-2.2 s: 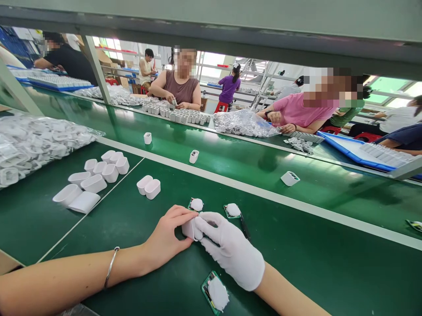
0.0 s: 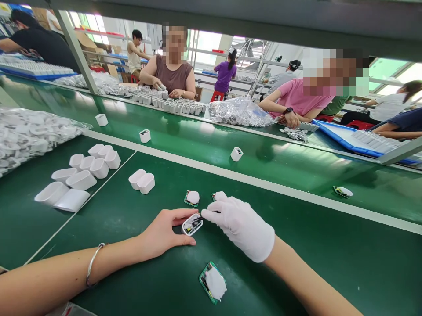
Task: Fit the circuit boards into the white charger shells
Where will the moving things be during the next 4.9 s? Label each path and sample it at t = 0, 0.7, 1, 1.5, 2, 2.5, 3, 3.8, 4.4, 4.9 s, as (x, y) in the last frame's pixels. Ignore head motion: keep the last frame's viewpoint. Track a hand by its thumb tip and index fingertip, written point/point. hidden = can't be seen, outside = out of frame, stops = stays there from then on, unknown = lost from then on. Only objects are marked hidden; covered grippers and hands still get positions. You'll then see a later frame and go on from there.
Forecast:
white charger shell: (192, 225) (191, 225) (191, 224) (189, 230) (256, 164) (106, 122) stops
black tweezers: (200, 218) (199, 214) (221, 227) (224, 230) (229, 234) (229, 234) (229, 234) (229, 234) (221, 228) (202, 223)
white charger shell: (146, 183) (146, 183) (146, 183) (150, 188) (167, 213) (186, 224) (184, 231) (187, 237) (191, 233) (193, 235)
green circuit board with white pad: (218, 196) (218, 196) (218, 196) (218, 196) (218, 196) (220, 202) (196, 232) (192, 237) stops
left hand: (196, 243)/(200, 210) (195, 243)/(200, 211) (189, 229)/(195, 205) (148, 185)/(151, 182) (175, 208)/(175, 203) (190, 237)/(193, 218) (180, 236)/(196, 217) (182, 240)/(197, 221) (189, 244)/(201, 223) (187, 247)/(205, 232)
right hand: (217, 212)/(206, 216) (213, 209)/(207, 215) (234, 223)/(227, 226) (192, 225)/(190, 223) (246, 170)/(254, 158) (222, 209)/(221, 197) (205, 237)/(196, 228) (209, 231)/(201, 197) (230, 229)/(224, 229) (222, 215)/(204, 221)

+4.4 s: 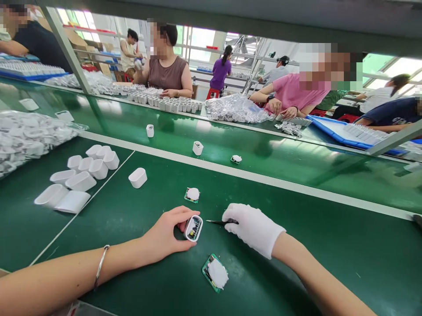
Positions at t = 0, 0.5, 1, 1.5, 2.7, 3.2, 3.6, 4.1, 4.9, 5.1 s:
black tweezers: (222, 222) (204, 217) (211, 211) (214, 209) (214, 209) (225, 196) hidden hidden (200, 223) (198, 220)
white charger shell: (193, 228) (194, 228) (193, 221) (191, 221) (190, 221) (185, 225) (179, 232) (185, 233) (189, 227) (189, 225)
green circuit board with white pad: (236, 159) (236, 159) (236, 159) (236, 159) (236, 159) (236, 159) (163, 145) (203, 188) stops
left hand: (191, 239)/(202, 218) (190, 241)/(207, 226) (188, 239)/(190, 234) (188, 241)/(199, 234) (188, 240)/(196, 236) (190, 242)/(203, 227) (186, 247)/(199, 235) (183, 246)/(201, 238) (184, 245)/(205, 235) (183, 243)/(204, 235)
right hand: (230, 222)/(225, 223) (222, 210)/(205, 216) (215, 209)/(203, 215) (225, 210)/(207, 213) (220, 213)/(204, 216) (196, 166)/(201, 171) (160, 148)/(163, 145) (210, 181)/(206, 174) (231, 222)/(209, 220) (228, 220)/(210, 220)

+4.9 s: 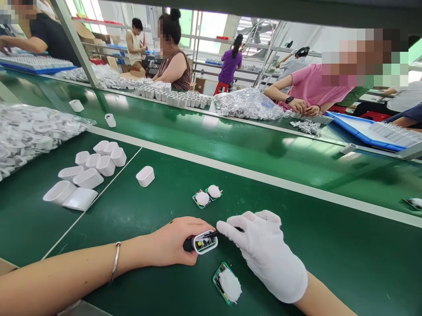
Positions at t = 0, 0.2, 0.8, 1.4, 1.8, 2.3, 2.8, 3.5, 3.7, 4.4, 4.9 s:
black tweezers: (214, 233) (213, 231) (270, 237) (270, 237) (270, 237) (270, 237) (270, 237) (270, 237) (256, 230) (229, 217) (210, 227)
white charger shell: (205, 242) (205, 239) (207, 250) (279, 161) (228, 149) stops
white charger shell: (145, 176) (145, 176) (145, 176) (171, 194) (196, 224) (196, 222) (192, 221) (199, 233) (201, 236) stops
green circuit board with white pad: (214, 191) (214, 191) (214, 191) (214, 191) (216, 192) (229, 192) (208, 227) (201, 234) (201, 237) (203, 238) (204, 240)
left hand: (193, 251)/(216, 243) (192, 249)/(215, 242) (185, 206)/(194, 184) (178, 196)/(178, 187) (201, 238)/(204, 213) (202, 235)/(205, 208) (192, 221)/(203, 203) (202, 235)/(210, 217) (204, 244)/(212, 220) (198, 249)/(210, 241) (198, 244)/(212, 242)
right hand: (246, 230)/(221, 227) (243, 228)/(222, 227) (212, 245)/(205, 229) (273, 162)/(279, 152) (226, 197)/(211, 193) (230, 197)/(227, 186) (218, 230)/(218, 226) (199, 226)/(188, 220) (217, 219)/(218, 225) (232, 221)/(236, 223) (233, 222)/(218, 230)

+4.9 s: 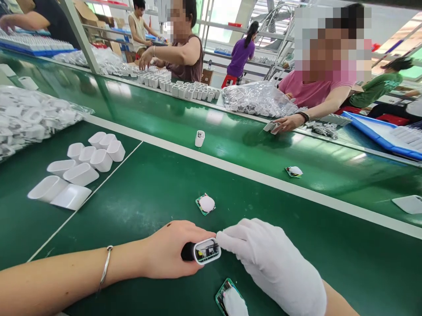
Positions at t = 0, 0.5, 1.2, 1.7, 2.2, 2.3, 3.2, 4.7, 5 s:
black tweezers: (216, 241) (214, 241) (218, 240) (243, 241) (260, 255) (264, 257) stops
white charger shell: (207, 252) (201, 236) (206, 241) (208, 261) (223, 256) (260, 184) (220, 150) stops
green circuit board with white pad: (294, 172) (294, 172) (294, 172) (294, 172) (294, 172) (294, 172) (234, 200) (213, 276) (214, 286)
white charger shell: (107, 141) (107, 141) (107, 141) (107, 141) (107, 141) (107, 141) (114, 148) (204, 264) (207, 274)
white charger shell: (116, 150) (116, 150) (116, 150) (116, 150) (116, 150) (116, 150) (130, 142) (127, 145) (127, 145)
left hand: (201, 258)/(216, 257) (199, 256)/(217, 254) (204, 258)/(218, 255) (200, 265)/(217, 246) (173, 170)/(175, 169) (170, 169)/(173, 164) (130, 149)/(133, 146) (196, 244)/(202, 248) (200, 252)/(209, 256)
right hand: (242, 235)/(223, 242) (237, 239)/(224, 245) (247, 245)/(237, 252) (264, 240)/(252, 245) (221, 219)/(213, 219) (248, 177)/(238, 180) (231, 199)/(233, 197) (223, 280)/(216, 272) (219, 291)/(218, 270)

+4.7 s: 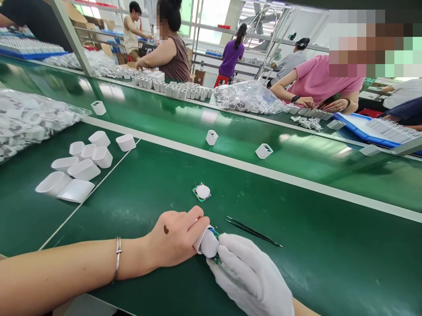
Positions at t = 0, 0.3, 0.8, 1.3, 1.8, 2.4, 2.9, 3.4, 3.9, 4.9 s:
black tweezers: (254, 232) (254, 232) (239, 236) (221, 240) (216, 234) (222, 237) (228, 237) (272, 243) stops
green circuit board with white pad: (210, 244) (213, 249) (211, 246) (209, 243) (209, 242) (213, 245) (213, 248) (210, 254) hidden hidden
white charger shell: (202, 240) (206, 246) (208, 244) (207, 243) (207, 243) (210, 245) (210, 247) (208, 249) (260, 151) (176, 128)
white charger shell: (126, 142) (126, 142) (126, 142) (126, 142) (126, 142) (126, 142) (126, 142) (126, 142) (126, 142) (183, 195)
left hand: (195, 222)/(200, 227) (198, 228)/(206, 231) (211, 259)/(218, 233) (201, 250)/(217, 239) (198, 250)/(210, 245) (199, 251)/(213, 245) (201, 249)/(214, 246) (197, 242)/(213, 204) (130, 148)/(126, 143) (196, 210)/(187, 191)
right hand: (219, 250)/(212, 241) (216, 258)/(214, 238) (229, 231)/(227, 230) (247, 229)/(230, 234) (231, 238)/(228, 242) (247, 234)/(239, 240) (263, 237)/(246, 239) (214, 244)/(204, 226) (259, 147)/(253, 147) (210, 205)/(206, 186)

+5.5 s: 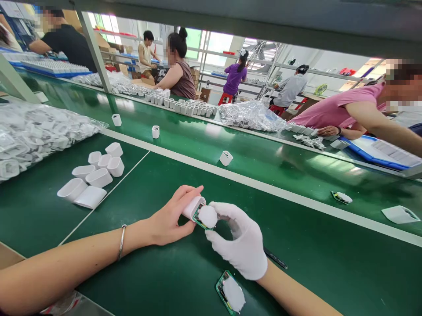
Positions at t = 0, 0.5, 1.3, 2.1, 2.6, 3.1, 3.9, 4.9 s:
black tweezers: (275, 259) (275, 259) (258, 244) (210, 220) (210, 222) (214, 219) hidden (193, 200)
white charger shell: (193, 208) (194, 214) (201, 221) (203, 225) (204, 225) (204, 223) (203, 226) (201, 219)
green circuit board with white pad: (206, 217) (202, 218) (202, 222) (203, 225) (205, 226) (204, 224) (202, 227) (202, 220)
left hand: (192, 217)/(205, 189) (193, 217)/(206, 204) (201, 234)/(214, 210) (203, 234)/(218, 225) (204, 233)/(220, 225) (204, 234)/(216, 224) (204, 235)/(219, 225) (201, 229)/(205, 223)
right hand: (211, 226)/(212, 207) (206, 223)/(193, 219) (252, 237)/(252, 234) (223, 215)/(215, 221) (226, 221)/(219, 227) (230, 220)/(222, 226) (222, 223)/(216, 228) (205, 229)/(202, 215)

